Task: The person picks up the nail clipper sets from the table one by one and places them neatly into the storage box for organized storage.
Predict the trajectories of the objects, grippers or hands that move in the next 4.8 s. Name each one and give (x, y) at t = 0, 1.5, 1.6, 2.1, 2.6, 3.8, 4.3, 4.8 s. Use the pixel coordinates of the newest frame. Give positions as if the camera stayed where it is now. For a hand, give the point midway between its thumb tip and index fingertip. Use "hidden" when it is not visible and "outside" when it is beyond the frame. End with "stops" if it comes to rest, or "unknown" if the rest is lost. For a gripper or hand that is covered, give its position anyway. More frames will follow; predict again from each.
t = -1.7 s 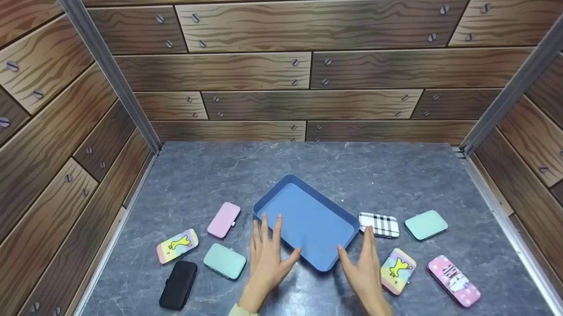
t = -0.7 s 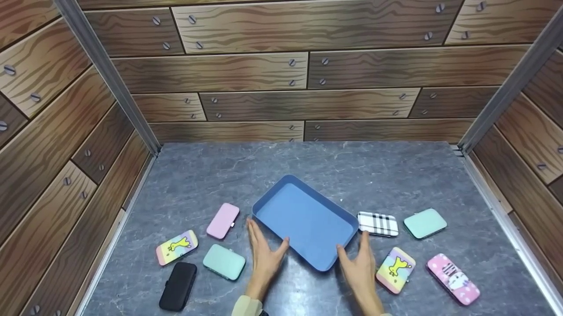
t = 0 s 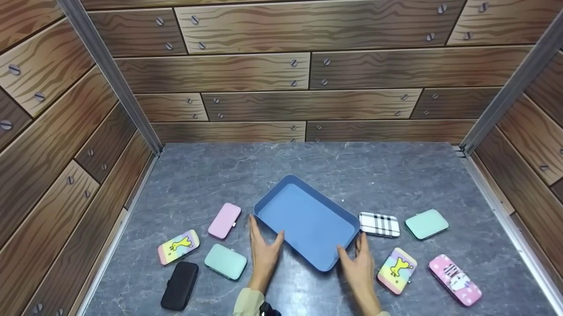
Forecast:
blue plastic storage tray: (307, 223) (308, 229) (308, 230) (308, 234) (310, 242) stops
left hand: (275, 225) (269, 228) (268, 230) (266, 237) (266, 253) (267, 263) (265, 260) (269, 235)

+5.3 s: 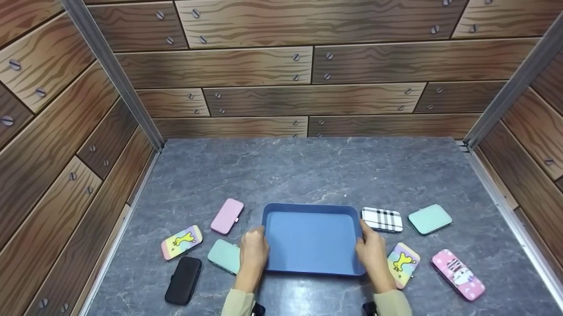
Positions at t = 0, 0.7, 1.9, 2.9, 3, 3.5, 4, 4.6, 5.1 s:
left hand: (271, 237) (271, 233) (239, 258) (242, 261) (241, 261) (239, 258) (240, 253) (244, 258) (244, 252)

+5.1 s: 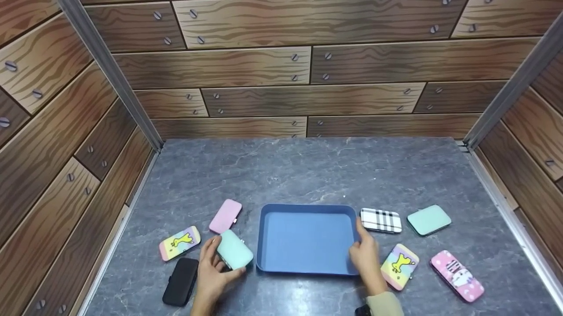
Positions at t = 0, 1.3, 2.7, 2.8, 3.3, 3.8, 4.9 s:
mint green nail clipper case: (233, 249) (308, 240) (338, 238) stops
left hand: (242, 253) (316, 245) (345, 242) (347, 242) (348, 243) (347, 244) (343, 233)

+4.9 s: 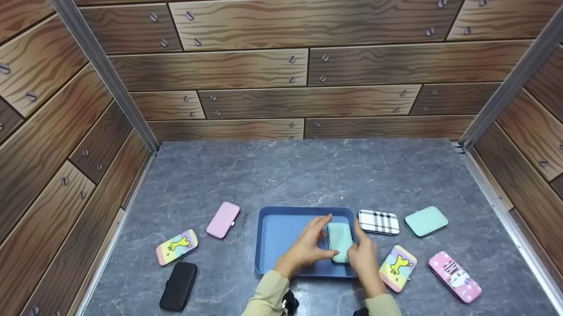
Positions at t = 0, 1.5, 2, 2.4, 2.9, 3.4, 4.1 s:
left hand: (341, 235) (298, 226) (270, 223) (252, 223) (241, 227) (235, 227) (231, 226)

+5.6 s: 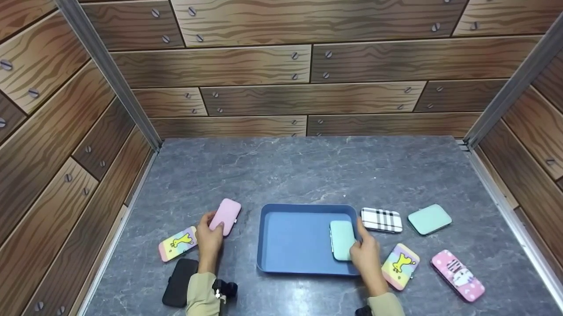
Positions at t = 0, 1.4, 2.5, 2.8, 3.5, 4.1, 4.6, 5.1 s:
plain pink nail clipper case: (224, 217) (226, 218) (240, 219) (245, 221) (263, 224) (278, 225) (289, 227) (297, 229)
left hand: (228, 221) (228, 222) (242, 224) (248, 227) (266, 229) (281, 230) (291, 233) (298, 236)

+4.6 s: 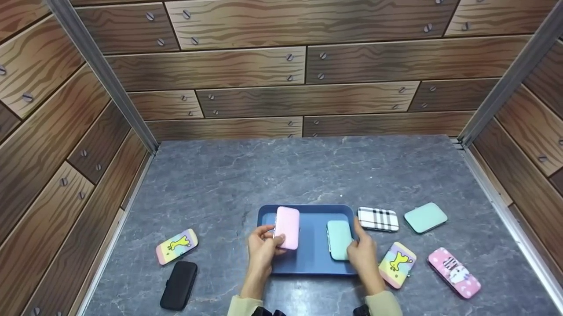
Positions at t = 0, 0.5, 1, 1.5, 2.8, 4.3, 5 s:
plain pink nail clipper case: (286, 227) (294, 229) (304, 232) (309, 233) (316, 239) stops
left hand: (288, 234) (296, 237) (306, 239) (311, 240) (317, 244) (316, 242) (308, 237)

